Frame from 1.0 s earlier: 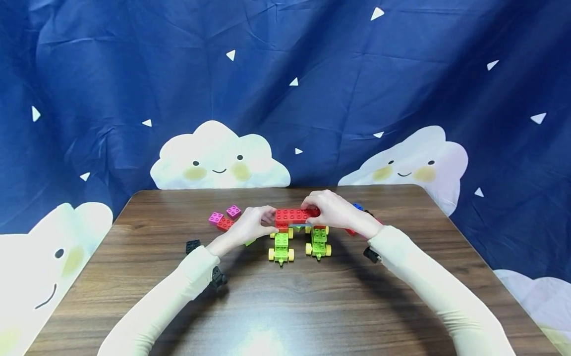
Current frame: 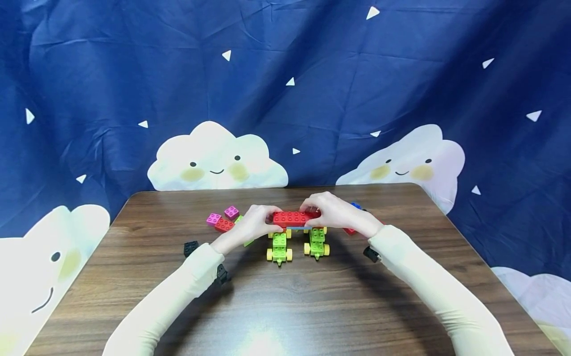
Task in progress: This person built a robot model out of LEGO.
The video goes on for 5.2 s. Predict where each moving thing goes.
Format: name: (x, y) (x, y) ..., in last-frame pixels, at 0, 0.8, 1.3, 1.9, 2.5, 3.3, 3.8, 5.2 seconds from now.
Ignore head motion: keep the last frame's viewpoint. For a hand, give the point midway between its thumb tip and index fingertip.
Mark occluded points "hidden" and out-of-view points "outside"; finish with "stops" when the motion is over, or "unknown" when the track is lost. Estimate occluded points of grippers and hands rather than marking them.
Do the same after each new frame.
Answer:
long red LEGO brick: (295, 218) (298, 222) (299, 224) (298, 229) stops
green LEGO robot base with yellow wheels: (297, 240) (298, 243) (299, 247) (299, 252) stops
left hand: (291, 222) (290, 226) (290, 228) (290, 235) stops
right hand: (310, 220) (322, 226) (322, 229) stops

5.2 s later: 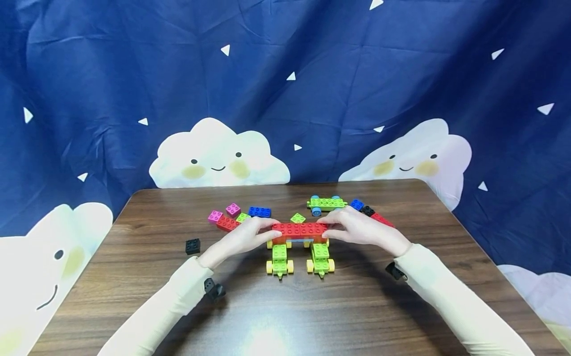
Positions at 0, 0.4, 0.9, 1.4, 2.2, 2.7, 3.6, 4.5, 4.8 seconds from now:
left hand: (288, 231) (288, 231) (288, 232) (288, 231) (288, 230) (288, 231) (283, 229) (271, 228) (241, 227)

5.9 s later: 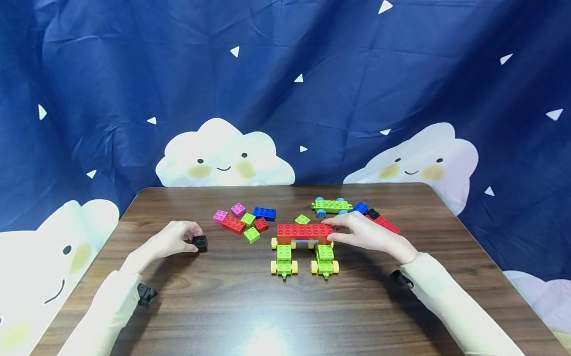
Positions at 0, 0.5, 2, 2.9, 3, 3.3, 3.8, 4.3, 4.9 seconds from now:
black square LEGO brick: (200, 242) (230, 231) (277, 226) stops
left hand: (206, 243) (239, 232) (283, 228) (285, 230) stops

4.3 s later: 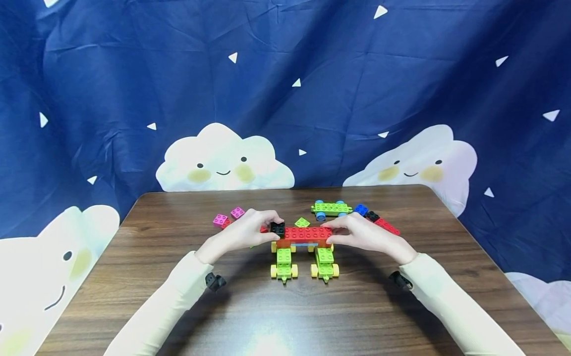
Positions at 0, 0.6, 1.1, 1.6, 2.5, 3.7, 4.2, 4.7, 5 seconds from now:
right hand: (330, 235) (330, 235) (330, 235) (330, 235) (331, 235) (330, 235) (348, 220) (380, 206) (381, 207)

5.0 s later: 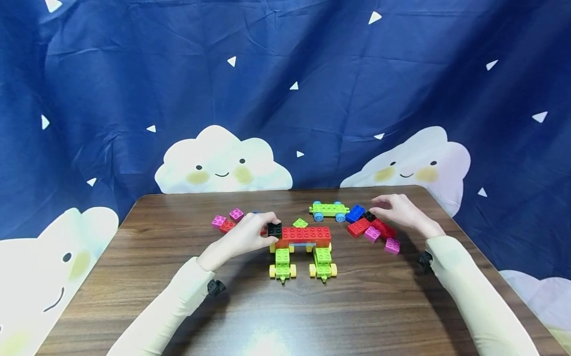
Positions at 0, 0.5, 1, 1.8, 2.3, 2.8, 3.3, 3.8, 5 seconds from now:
black square LEGO brick: (369, 217) (369, 217) (370, 214) (369, 203) (345, 204) (331, 219) (330, 226) stops
right hand: (377, 207) (377, 213) (376, 214) (376, 204) (352, 205) (336, 219) (336, 227) stops

